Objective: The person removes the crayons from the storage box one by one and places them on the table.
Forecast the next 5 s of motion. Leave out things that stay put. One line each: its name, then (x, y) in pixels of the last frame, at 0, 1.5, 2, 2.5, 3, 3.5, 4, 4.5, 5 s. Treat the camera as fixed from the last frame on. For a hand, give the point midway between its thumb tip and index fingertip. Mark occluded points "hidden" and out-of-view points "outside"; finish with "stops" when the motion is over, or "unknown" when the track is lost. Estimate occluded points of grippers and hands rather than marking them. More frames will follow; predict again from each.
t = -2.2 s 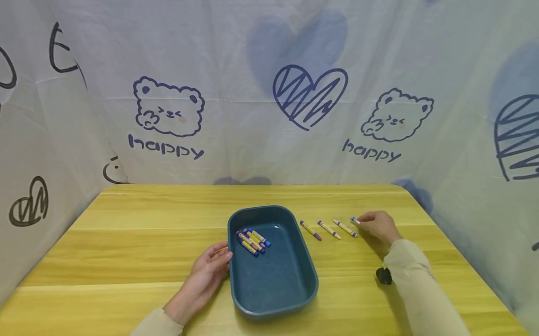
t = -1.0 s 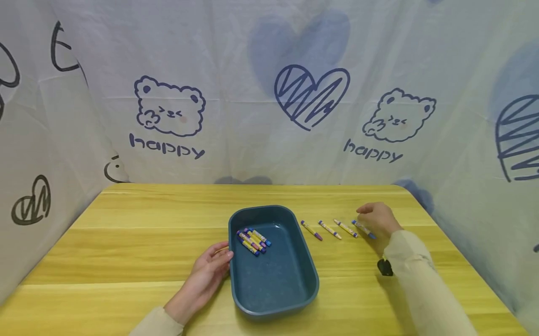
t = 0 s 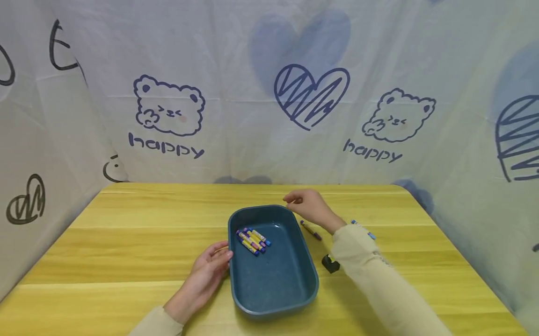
blue crayon: (260, 237) (260, 237) (260, 237) (259, 234) (258, 234) (257, 233) (256, 228) (257, 218) (271, 206)
right hand: (283, 202) (257, 219) (257, 228) (256, 231) (257, 230) (254, 227) (253, 222) (253, 213) (268, 203)

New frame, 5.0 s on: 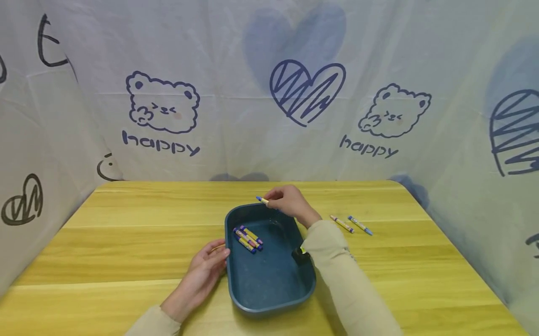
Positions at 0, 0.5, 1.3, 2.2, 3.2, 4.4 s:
blue crayon: (268, 203) (291, 191) (337, 201) (370, 219) (374, 226) hidden
right hand: (264, 200) (285, 188) (327, 196) (361, 213) (366, 221) (348, 205)

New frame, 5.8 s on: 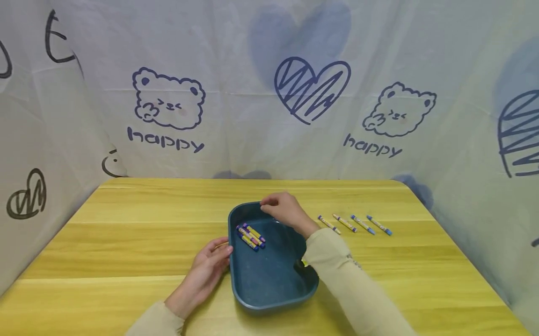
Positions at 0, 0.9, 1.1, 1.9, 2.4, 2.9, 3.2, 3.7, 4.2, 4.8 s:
light purple crayon: (254, 233) (254, 233) (254, 233) (254, 232) (253, 228) (250, 218) (251, 213) (255, 201) (268, 203) (296, 214)
right hand: (260, 204) (252, 216) (252, 219) (251, 229) (249, 222) (247, 212) (247, 209) (252, 199) (263, 200) (292, 210)

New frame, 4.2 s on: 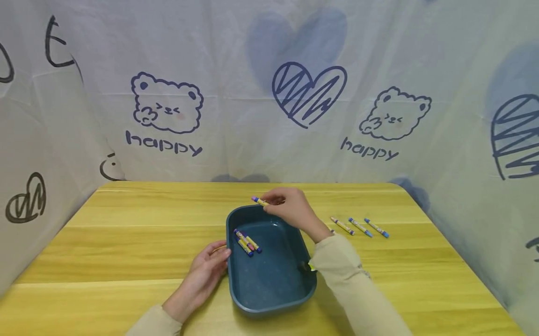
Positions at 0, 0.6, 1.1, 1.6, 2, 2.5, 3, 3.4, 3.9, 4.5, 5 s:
light purple crayon: (265, 204) (294, 215) (317, 234) (329, 243) (338, 252) (336, 256) stops
right hand: (261, 202) (290, 212) (311, 229) (323, 239) (330, 246) (328, 250) (328, 250) (325, 235) (293, 217) (272, 209) (251, 209)

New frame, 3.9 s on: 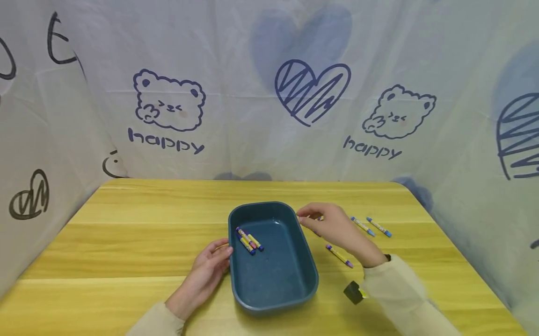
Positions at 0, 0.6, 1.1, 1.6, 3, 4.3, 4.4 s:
right hand: (295, 216) (275, 208) (253, 208) (250, 220) (248, 233) stops

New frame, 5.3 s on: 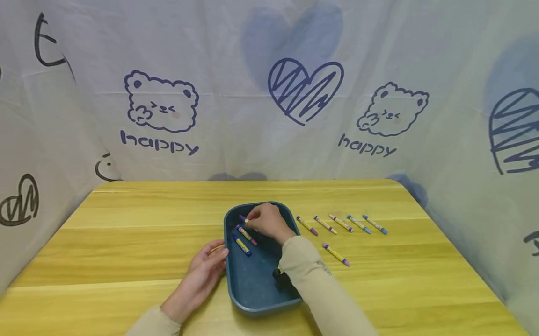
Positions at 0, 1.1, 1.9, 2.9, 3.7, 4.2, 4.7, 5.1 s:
dark purple crayon: (251, 224) (265, 206) (314, 214) (351, 240) (356, 247) stops
right hand: (246, 221) (260, 204) (305, 207) (342, 236) (346, 241) (345, 240) (342, 231) (319, 216)

